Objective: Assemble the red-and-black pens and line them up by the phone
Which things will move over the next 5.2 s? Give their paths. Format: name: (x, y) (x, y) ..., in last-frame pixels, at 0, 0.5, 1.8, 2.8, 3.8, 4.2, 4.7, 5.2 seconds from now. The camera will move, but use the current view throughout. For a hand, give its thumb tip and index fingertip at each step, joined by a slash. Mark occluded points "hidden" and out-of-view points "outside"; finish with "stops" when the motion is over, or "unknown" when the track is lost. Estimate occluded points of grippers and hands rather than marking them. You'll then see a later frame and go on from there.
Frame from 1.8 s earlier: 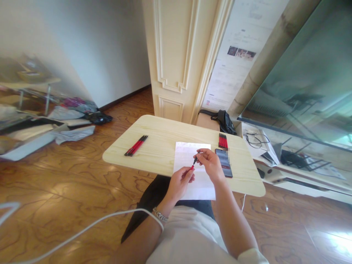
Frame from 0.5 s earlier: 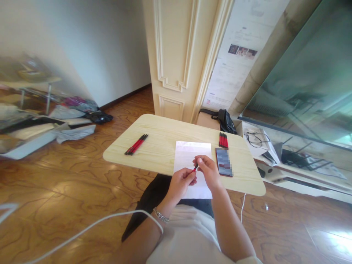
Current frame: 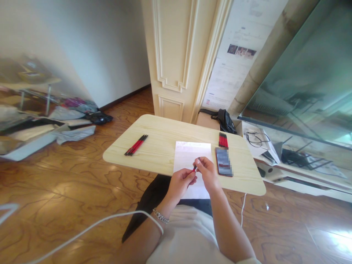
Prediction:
red-and-black pen: (193, 172) (192, 176) (193, 174) (214, 162) (211, 149) (208, 148) stops
left hand: (195, 173)/(196, 175) (196, 173)/(196, 176) (196, 173)/(197, 175) (193, 172)/(191, 165) (189, 159)/(191, 154) stops
right hand: (198, 161)/(196, 162) (198, 161)/(195, 160) (199, 160)/(196, 159) (228, 150)/(221, 155) (224, 142)/(213, 146) (203, 143)/(203, 148) (197, 148)/(196, 149) (200, 146)/(199, 149)

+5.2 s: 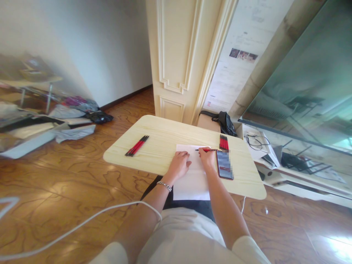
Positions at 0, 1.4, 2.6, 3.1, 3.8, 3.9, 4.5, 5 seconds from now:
red-and-black pen: (208, 150) (210, 159) (231, 147) (229, 145) stops
red-and-black pen (red barrel): (139, 146) (139, 146) (139, 146) (139, 146) (139, 146) (139, 146) (138, 145) (181, 156)
left hand: (191, 162)/(192, 156) (205, 167)/(207, 166) (204, 168)/(205, 164) (203, 170)/(204, 167) (157, 154)/(158, 153) (146, 150)/(146, 151) (139, 149)/(136, 150) (179, 160)/(178, 159)
right hand: (202, 149)/(201, 151) (225, 155)/(219, 153) (232, 148)/(232, 149) (231, 146)/(231, 146) (219, 149)/(218, 150) (211, 158)/(210, 158) (196, 170)/(196, 166) (195, 168)/(194, 164)

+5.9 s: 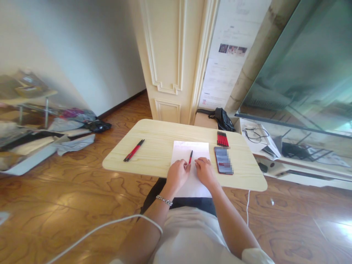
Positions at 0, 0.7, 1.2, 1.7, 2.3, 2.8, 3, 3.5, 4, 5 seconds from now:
red-and-black pen (red barrel): (190, 160) (188, 165) (190, 168) (190, 167) (191, 174) (190, 177) (190, 177) (190, 177) (189, 176) (180, 181)
black pen tip section: hidden hidden hidden hidden hidden hidden hidden hidden (193, 158) (185, 159)
left hand: (190, 165)/(187, 167) (179, 166)/(179, 169) (183, 165)/(184, 167) (194, 167)/(192, 170) (193, 169)/(196, 173) (192, 170)/(196, 175) (192, 170)/(196, 176) (192, 170)/(195, 173) (191, 170)/(194, 168) (183, 171)/(185, 167)
right hand: (199, 163)/(194, 161) (189, 155)/(193, 158) (190, 154)/(188, 159) (194, 155)/(189, 156) (196, 156)/(193, 158) (195, 158)/(192, 158) (194, 158)/(192, 158) (194, 159)/(190, 159) (194, 158)/(191, 155) (187, 154)/(186, 158)

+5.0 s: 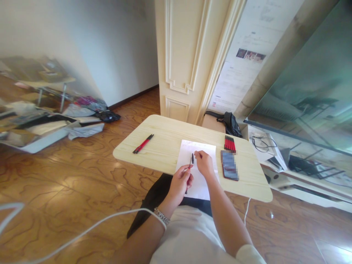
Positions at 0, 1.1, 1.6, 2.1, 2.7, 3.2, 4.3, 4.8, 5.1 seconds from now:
red-and-black pen (red barrel): (188, 179) (191, 178) (193, 181) (193, 184) (198, 185) (200, 188) (212, 163) stops
thin pen ink refill: (190, 163) (195, 163) (201, 160) stops
left hand: (191, 169)/(193, 166) (194, 171)/(196, 169) (197, 173)/(199, 170) (198, 173)/(199, 173) (201, 174)/(203, 181) (202, 175)/(201, 182) (201, 173)/(199, 171) (200, 174)/(198, 172) (203, 179)/(203, 181)
right hand: (195, 153)/(194, 158) (198, 160)/(196, 164) (203, 157)/(202, 162) (201, 157)/(201, 160) (202, 170)/(197, 172) (206, 160)/(205, 161) (211, 162)/(212, 162) (211, 159)/(211, 162) (217, 166)/(215, 166)

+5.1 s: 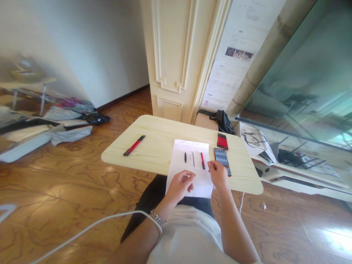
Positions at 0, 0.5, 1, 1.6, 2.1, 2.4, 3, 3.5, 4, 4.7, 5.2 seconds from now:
red-and-black pen (red barrel): (203, 161) (203, 161) (203, 162) (192, 168) (187, 171) stops
thin pen ink refill: (194, 159) (194, 159) (194, 159) (194, 159) (194, 159) (194, 159) (194, 159) (194, 159) (194, 159) (194, 154) (199, 154)
left hand: (196, 177)/(197, 179) (205, 194)/(204, 196) (203, 189)/(203, 191) (192, 172)/(194, 170) (189, 171)/(191, 174) (190, 172)/(192, 172) (192, 173)/(195, 172) (192, 174)/(195, 173) (192, 174)/(195, 173) (188, 172)/(191, 170) (190, 173)/(192, 170)
right hand: (210, 163)/(208, 164) (203, 155)/(205, 158) (201, 155)/(204, 156) (197, 165)/(194, 164) (199, 159)/(198, 158) (199, 157)/(198, 157) (197, 164)/(194, 163) (196, 166)/(194, 165) (199, 160)/(197, 158) (197, 156)/(195, 155) (201, 153)/(201, 152)

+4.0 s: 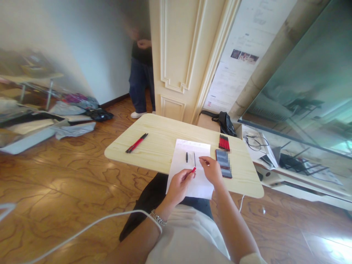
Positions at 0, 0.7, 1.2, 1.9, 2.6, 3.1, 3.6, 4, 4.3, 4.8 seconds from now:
thin pen ink refill: (195, 159) (196, 154) (202, 155) (197, 162) (193, 160) (193, 161) (198, 160) (198, 161) (194, 165) (191, 162)
left hand: (193, 175)/(196, 174) (190, 173)/(193, 170) (192, 174)/(194, 170) (193, 175)/(195, 173) (191, 174)/(191, 172) (190, 173)/(190, 171) (193, 175)/(193, 172) (193, 175)/(193, 172) (192, 175)/(192, 173) (189, 173)/(190, 171)
right hand: (201, 160)/(198, 159) (198, 156)/(197, 156) (204, 154)/(203, 153) (197, 165)/(194, 167) (194, 157)/(194, 158) (197, 153)/(195, 152) (205, 152)/(202, 151) (201, 155)/(199, 154) (196, 160)/(193, 162) (188, 155)/(190, 156)

